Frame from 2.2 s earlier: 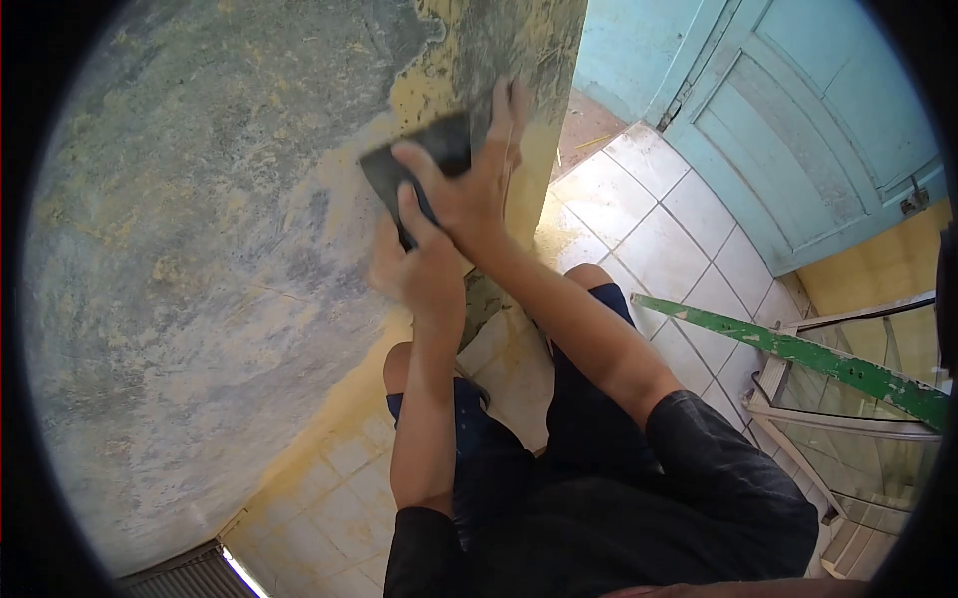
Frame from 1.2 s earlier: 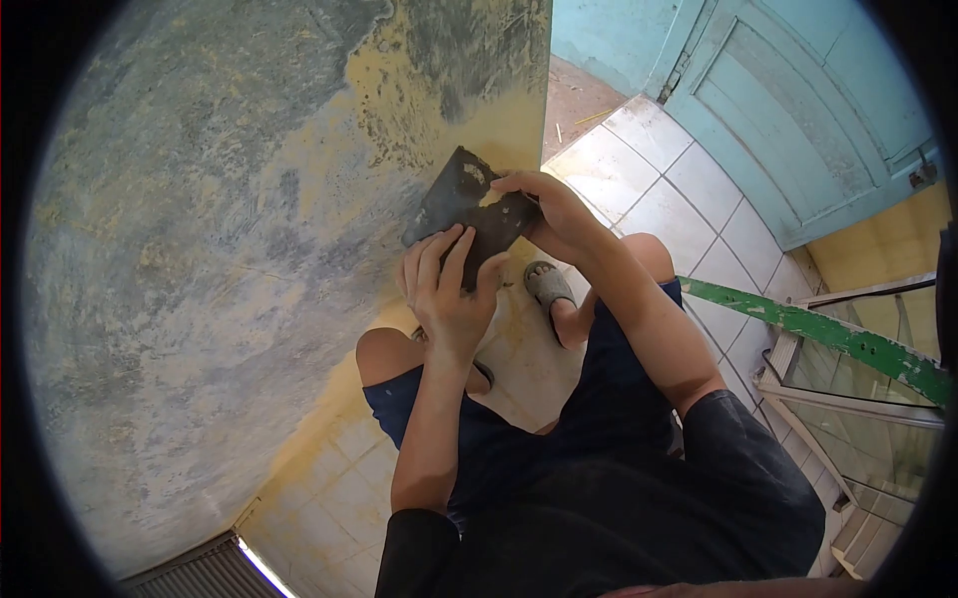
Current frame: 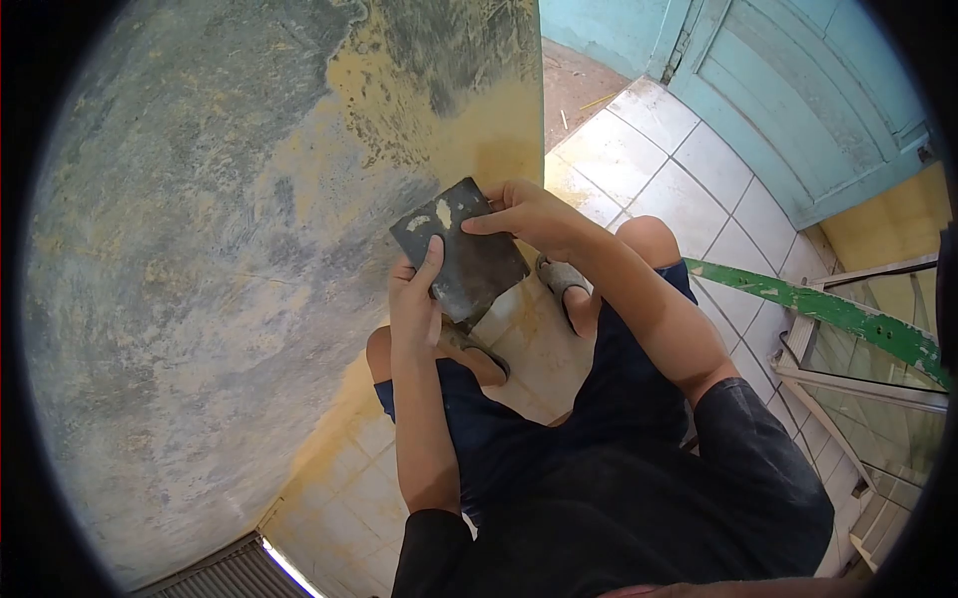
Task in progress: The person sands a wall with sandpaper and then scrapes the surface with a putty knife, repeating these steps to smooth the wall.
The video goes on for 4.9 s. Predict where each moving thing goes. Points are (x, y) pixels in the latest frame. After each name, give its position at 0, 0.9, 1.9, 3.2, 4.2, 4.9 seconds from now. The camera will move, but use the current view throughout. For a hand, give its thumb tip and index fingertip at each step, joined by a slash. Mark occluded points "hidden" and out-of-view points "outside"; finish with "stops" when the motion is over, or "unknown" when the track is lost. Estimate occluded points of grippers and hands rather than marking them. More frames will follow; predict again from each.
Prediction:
black folded sandpaper sheet: (460, 251) (429, 244) (439, 242) (428, 246) outside (400, 42)
left hand: (432, 241)/(442, 232) (394, 242)/(403, 227) (393, 240)/(407, 237) (366, 245)/(402, 242) unknown
right hand: (465, 228)/(452, 220) (474, 245)/(460, 227) (457, 202)/(443, 189) (434, 200)/(425, 221) (360, 79)/(362, 19) (349, 125)/(344, 74)

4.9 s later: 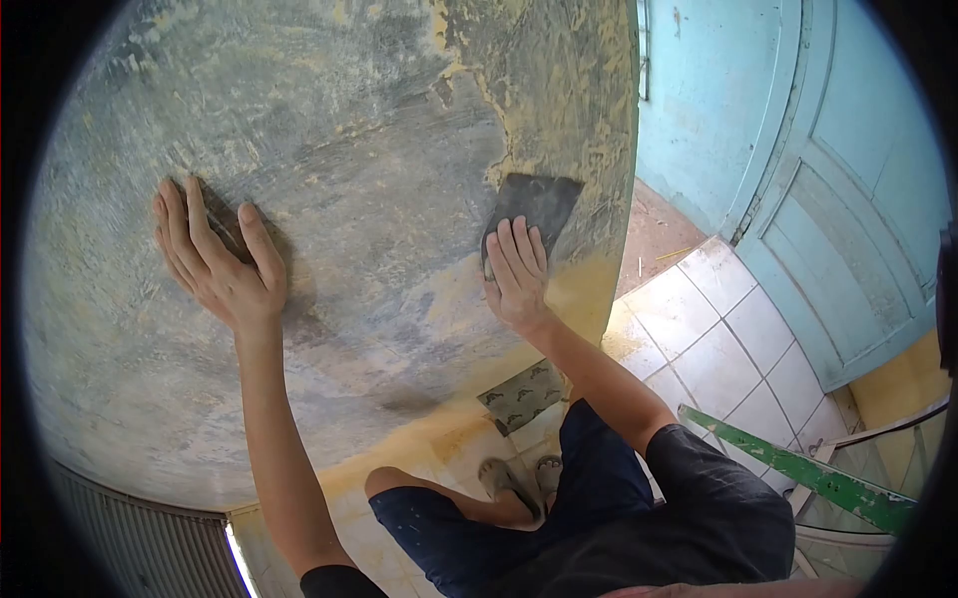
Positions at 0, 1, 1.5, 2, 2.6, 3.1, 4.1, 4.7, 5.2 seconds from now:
black folded sandpaper sheet: (530, 221) (532, 188) (525, 227) (526, 238) (519, 204) (522, 242) (518, 204) (517, 238) (518, 196)
left hand: (245, 200)/(193, 173) (234, 211)/(194, 181) (240, 209)/(200, 179) (239, 207)/(197, 179) (241, 208)/(199, 180) (237, 209)/(198, 180) (239, 211)/(201, 182) (225, 217)/(184, 184) (246, 209)/(208, 181)
right hand: (482, 269)/(489, 234) (490, 231)/(498, 193) (491, 266)/(490, 239) (495, 277)/(494, 251) (486, 250)/(486, 221) (493, 281)/(490, 255) (488, 252)/(489, 221) (490, 281)/(488, 253) (483, 242)/(485, 209)

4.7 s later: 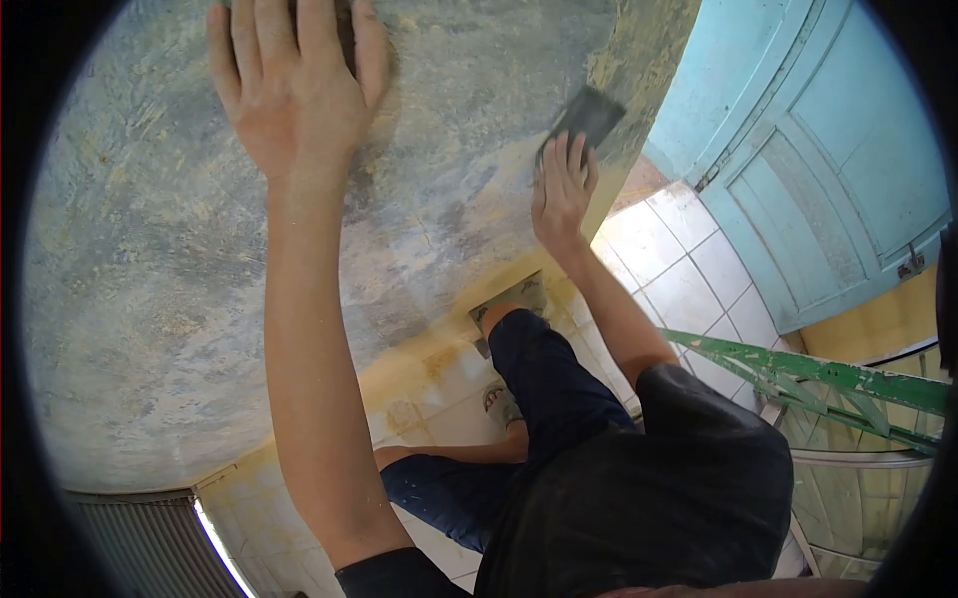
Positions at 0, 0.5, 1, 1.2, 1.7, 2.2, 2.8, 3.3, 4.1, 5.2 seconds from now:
black folded sandpaper sheet: (579, 129) (602, 87) (593, 101) (583, 126) (601, 87) (595, 91) (584, 126) (601, 92) (599, 93) (591, 101)
left hand: (332, 4)/outside outside outside outside outside stops
right hand: (541, 168)/(550, 138) (556, 124)/(569, 92) (548, 144)/(557, 112) (543, 164)/(553, 136) (554, 126)/(571, 95) (547, 134)/(559, 104) (542, 168)/(552, 138) (555, 139)/(570, 106) (557, 139)/(564, 112) (543, 149)/(550, 118)

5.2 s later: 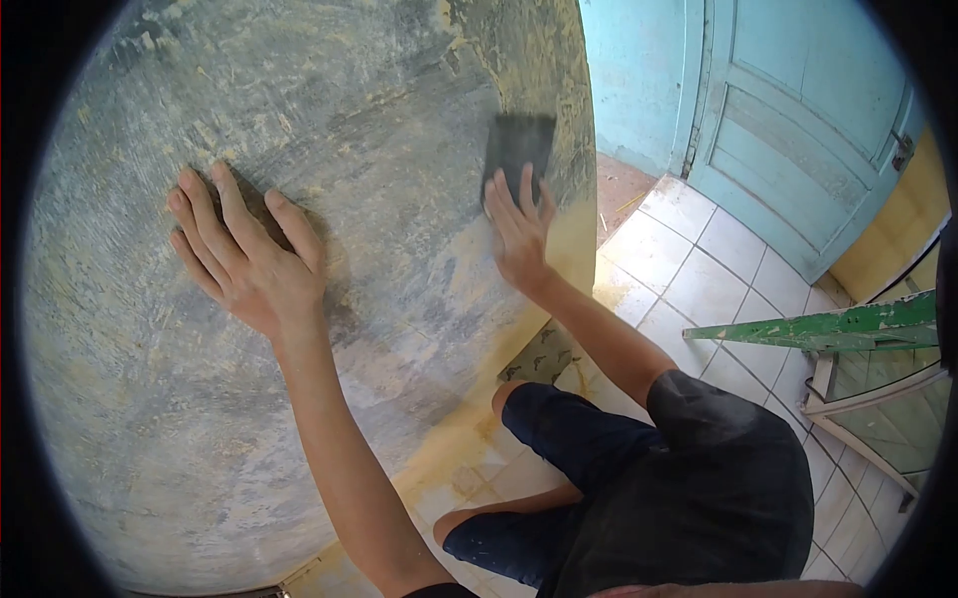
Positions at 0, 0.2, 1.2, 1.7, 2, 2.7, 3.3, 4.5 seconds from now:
black folded sandpaper sheet: (516, 161) (521, 208) (520, 146) (519, 158) (524, 142) (520, 209) (519, 130) (521, 188)
right hand: (491, 223)/(486, 193) (500, 254)/(496, 226) (499, 208)/(489, 179) (501, 211)/(493, 181) (499, 197)/(490, 169) (504, 253)/(494, 231) (492, 196)/(487, 170) (495, 235)/(490, 208)

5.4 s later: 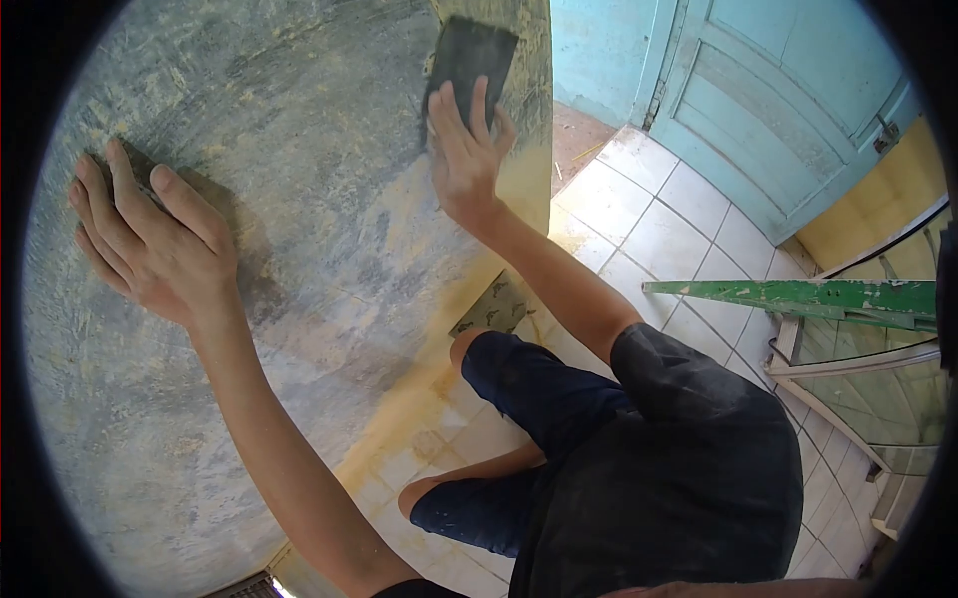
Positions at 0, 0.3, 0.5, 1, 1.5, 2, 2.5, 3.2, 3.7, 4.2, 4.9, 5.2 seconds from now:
black folded sandpaper sheet: (469, 75) (464, 127) (462, 104) (465, 148) (440, 221) (442, 323) (456, 313) (464, 317) (444, 318) (479, 309) (500, 329) (505, 323)
left hand: (157, 161)/(123, 137) (156, 162)/(123, 138) (157, 161)/(119, 139) (157, 162)/(123, 142) (160, 162)/(122, 138) (390, 319)/(370, 304) (420, 327)/(423, 319) (446, 323)/(443, 314) (406, 319)/(425, 323) (459, 295)/(475, 297) (441, 293)/(469, 293) (469, 312)/(468, 305)
right hand: (435, 144)/(430, 113) (446, 183)/(433, 151) (436, 157)/(429, 127) (442, 196)/(433, 167) (440, 275)/(422, 251) (464, 294)/(469, 301) (480, 264)/(462, 276) (475, 309)/(466, 282) (462, 320)/(447, 286) (507, 262)/(483, 257) (498, 309)/(503, 306) (493, 305)/(492, 291)

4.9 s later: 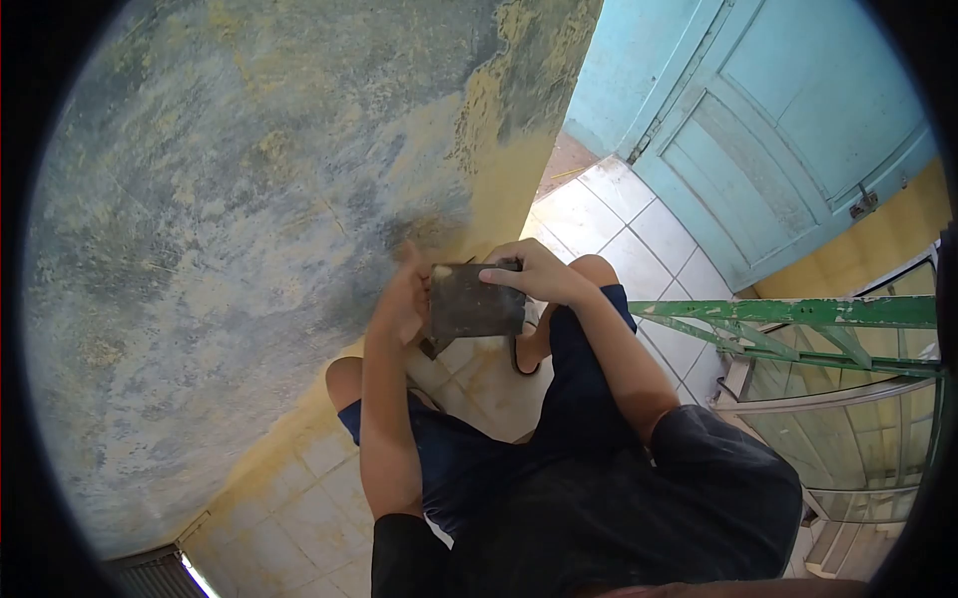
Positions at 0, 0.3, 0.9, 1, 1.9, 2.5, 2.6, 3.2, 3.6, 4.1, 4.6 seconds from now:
black folded sandpaper sheet: (477, 299) (485, 293) (500, 246) (504, 255) (480, 255) (457, 222) (453, 222) (468, 255) (476, 255) (482, 266) (489, 284)
left hand: (424, 249)/(450, 259) (451, 273)/(448, 268) (468, 236)/(460, 232) (478, 236)/(468, 232) (447, 235)/(442, 239) (467, 251)/(463, 232) (474, 252)/(466, 230) (462, 237)/(419, 212) (452, 234)/(449, 226) (442, 236)/(447, 234) (467, 256)/(458, 244)
right hand: (483, 274)/(485, 276) (477, 270)/(476, 258) (507, 226)/(500, 213) (505, 237)/(497, 225) (482, 219)/(479, 206) (460, 250)/(462, 216) (467, 241)/(463, 214) (503, 199)/(475, 209) (506, 196)/(477, 207) (487, 229)/(472, 222) (488, 260)/(481, 252)

